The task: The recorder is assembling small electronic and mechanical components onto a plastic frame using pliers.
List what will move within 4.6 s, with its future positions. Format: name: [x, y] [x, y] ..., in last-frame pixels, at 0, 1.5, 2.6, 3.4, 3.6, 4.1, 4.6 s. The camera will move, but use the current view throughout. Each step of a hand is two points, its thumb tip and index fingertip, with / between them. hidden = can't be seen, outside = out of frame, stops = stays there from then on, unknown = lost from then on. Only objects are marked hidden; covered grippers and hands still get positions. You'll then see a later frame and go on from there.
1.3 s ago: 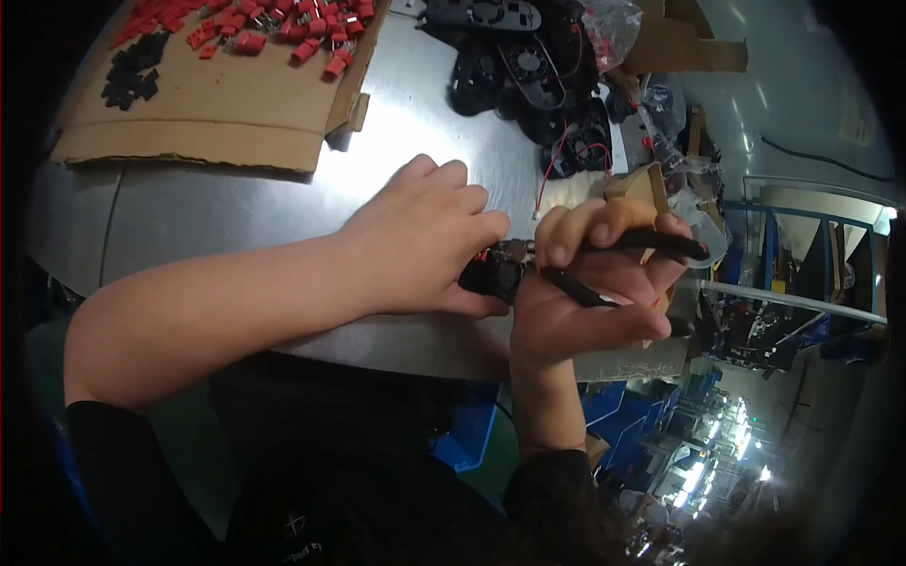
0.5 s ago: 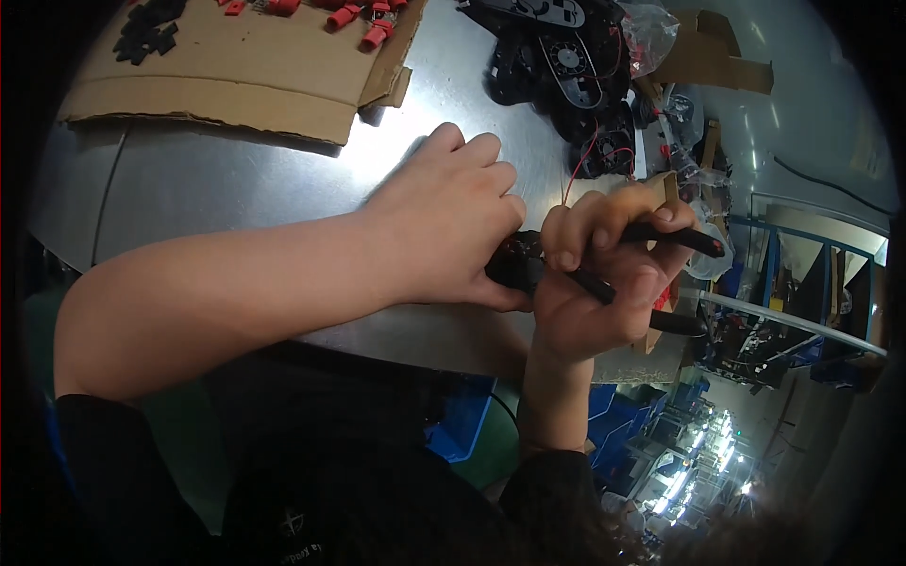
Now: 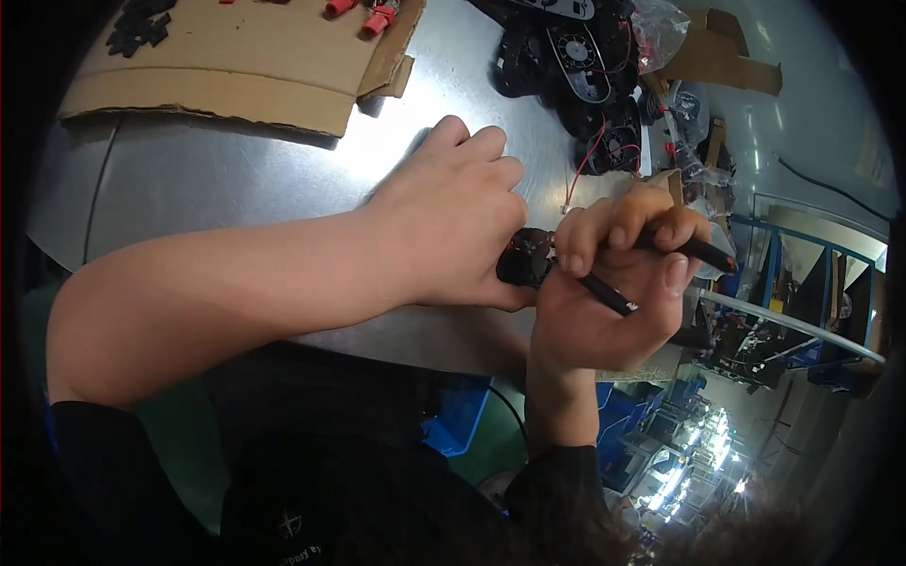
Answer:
black-handled cutting pliers: [597, 276] [640, 263] [674, 313] [596, 310] [604, 308] [575, 350] [607, 316]
black plastic fan frame: [524, 259] [514, 298] [521, 299] [520, 273] stops
left hand: [518, 297]/[479, 230] [493, 322]/[483, 256] [492, 327]/[491, 265] [509, 296]/[481, 239] [508, 288]/[488, 236] [502, 287]/[478, 236] [506, 292]/[486, 238]
right hand: [688, 277]/[663, 233] [682, 284]/[647, 266] [686, 409]/[649, 328] [646, 421]/[654, 306] [645, 404]/[652, 294] [569, 410]/[580, 349] [665, 401]/[656, 311]

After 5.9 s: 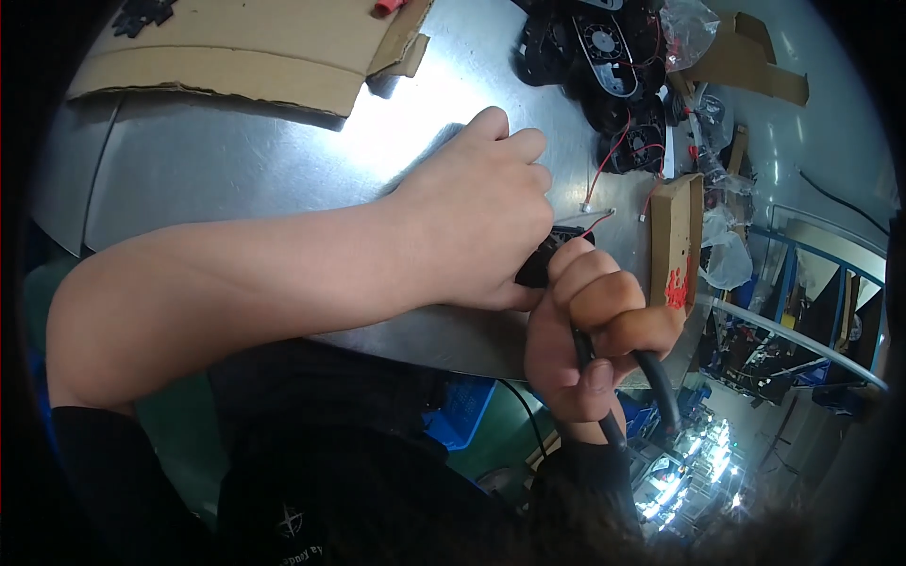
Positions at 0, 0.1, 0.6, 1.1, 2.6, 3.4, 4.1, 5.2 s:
black-handled cutting pliers: [595, 344] [595, 344] [644, 340] [622, 329] [595, 221] [658, 323] [656, 316] [706, 360]
black plastic fan frame: [545, 258] [548, 259] [535, 271] [538, 263] [494, 245] [535, 261] [545, 265] [554, 282]
left hand: [513, 282]/[493, 226] [520, 285]/[493, 227] [507, 289]/[506, 231] [509, 282]/[502, 227] [534, 209]/[535, 226] [514, 294]/[533, 223] [521, 294]/[523, 235] [518, 291]/[530, 239]
right hand: [586, 387]/[612, 339] [581, 391]/[613, 342] [663, 426]/[665, 337] [661, 390]/[643, 329] [563, 237]/[568, 198] [713, 458]/[725, 273] [749, 425]/[684, 278] [765, 357]/[654, 382]

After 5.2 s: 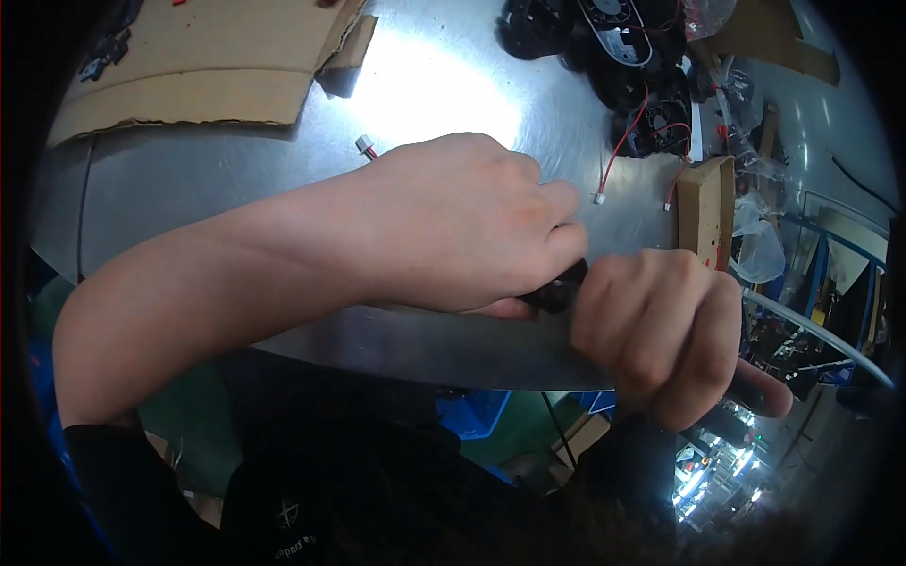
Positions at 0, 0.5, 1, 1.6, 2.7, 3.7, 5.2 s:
black-handled cutting pliers: [722, 403] [705, 390] [667, 347] [643, 388] [659, 394] [695, 423] [640, 385]
black plastic fan frame: [555, 287] [544, 291] [558, 279] [563, 267] [544, 284] [516, 309] [550, 263]
left hand: [514, 296]/[526, 238] [522, 302]/[537, 244] [517, 298]/[538, 236] [508, 295]/[544, 228] [501, 303]/[550, 227] [483, 311]/[519, 268] [503, 296]/[533, 213]
right hand: [793, 406]/[656, 423] [785, 445]/[654, 396] [757, 474]/[736, 319] [684, 526]/[684, 380] [727, 498]/[707, 375] [719, 432]/[642, 411] [694, 512]/[708, 360]

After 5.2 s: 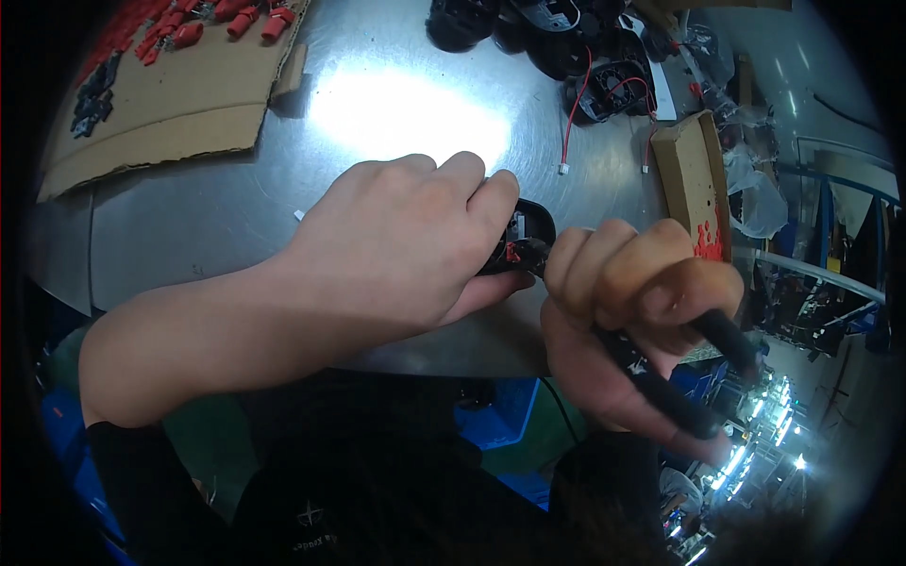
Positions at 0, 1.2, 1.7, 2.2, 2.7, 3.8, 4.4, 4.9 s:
black-handled cutting pliers: [630, 347] [627, 312] [593, 132] [623, 154] [472, 180] [527, 116] stops
black plastic fan frame: [520, 238] [501, 220] hidden hidden hidden hidden hidden hidden
black plastic fan frame: hidden hidden hidden outside [421, 53] [491, 187] [455, 161] [477, 182]
red connector with metal end: hidden hidden hidden hidden hidden [565, 137] [513, 174] [537, 186]
left hand: [478, 279]/[492, 191] [490, 261]/[487, 179] unknown
right hand: [713, 485]/[684, 292] [719, 389]/[653, 233] [678, 116]/[610, 82] [688, 207]/[605, 84] [460, 213]/[470, 111] [564, 140]/[562, 121] [505, 193]/[513, 164] [524, 213]/[539, 176]

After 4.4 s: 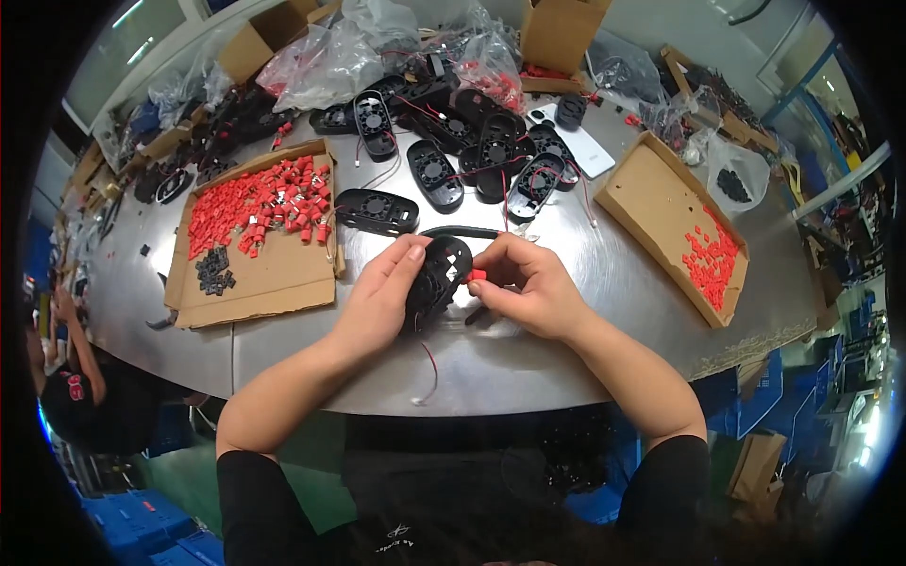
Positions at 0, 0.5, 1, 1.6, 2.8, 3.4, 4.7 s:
black plastic fan frame: [435, 283] [442, 290] [446, 322] [454, 323] [483, 315] [485, 334] [470, 318]
red connector with metal end: [476, 277] [480, 279] [473, 294] [473, 292] hidden [466, 318] [447, 299]
left hand: [419, 245]/[442, 252] [444, 285]/[452, 247] [443, 283]/[470, 249] [459, 290]/[470, 263] [460, 296]/[453, 249] [462, 341]/[453, 307] [433, 317]/[440, 282]
right hand: [474, 290]/[475, 271] [478, 297]/[480, 274] [474, 308]/[476, 283] [472, 305]/[471, 290] [491, 308]/[461, 277] [493, 324]/[454, 293] [477, 358]/[470, 277]

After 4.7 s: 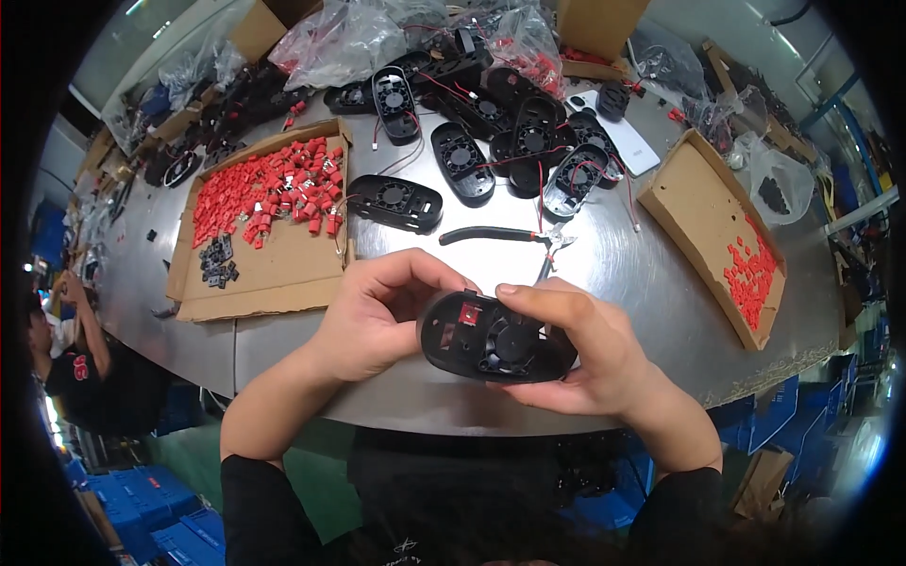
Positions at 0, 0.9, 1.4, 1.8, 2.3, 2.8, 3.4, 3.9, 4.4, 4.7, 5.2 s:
black plastic fan frame: [497, 338] [503, 325] [496, 301] [495, 307] [510, 314] [508, 309] [530, 303] [524, 298] [517, 293] [515, 300] [517, 301]
red connector with metal end: [470, 314] [476, 302] [473, 285] [470, 288] [487, 298] [488, 299] hidden hidden hidden hidden hidden
small red plastic clip: hidden hidden hidden hidden hidden hidden hidden hidden hidden [627, 318] [604, 350]
left hand: [453, 334]/[463, 292] [455, 317]/[453, 287] [451, 272]/[468, 270] [457, 271]/[475, 242] [487, 344]/[483, 283] [496, 343]/[489, 285] [515, 332]/[503, 288] [515, 321]/[534, 269] [512, 330]/[510, 275] [500, 333]/[491, 279] [499, 333]/[487, 281]
right hand: [501, 382]/[501, 294] [509, 371]/[502, 284] [502, 338]/[496, 267] [503, 340]/[490, 275] [527, 350]/[511, 284] [583, 259]/[561, 221] [473, 200]/[457, 190] [273, 232]/[271, 228] [464, 253]/[443, 238] [641, 337]/[640, 330] [607, 361]/[616, 345]

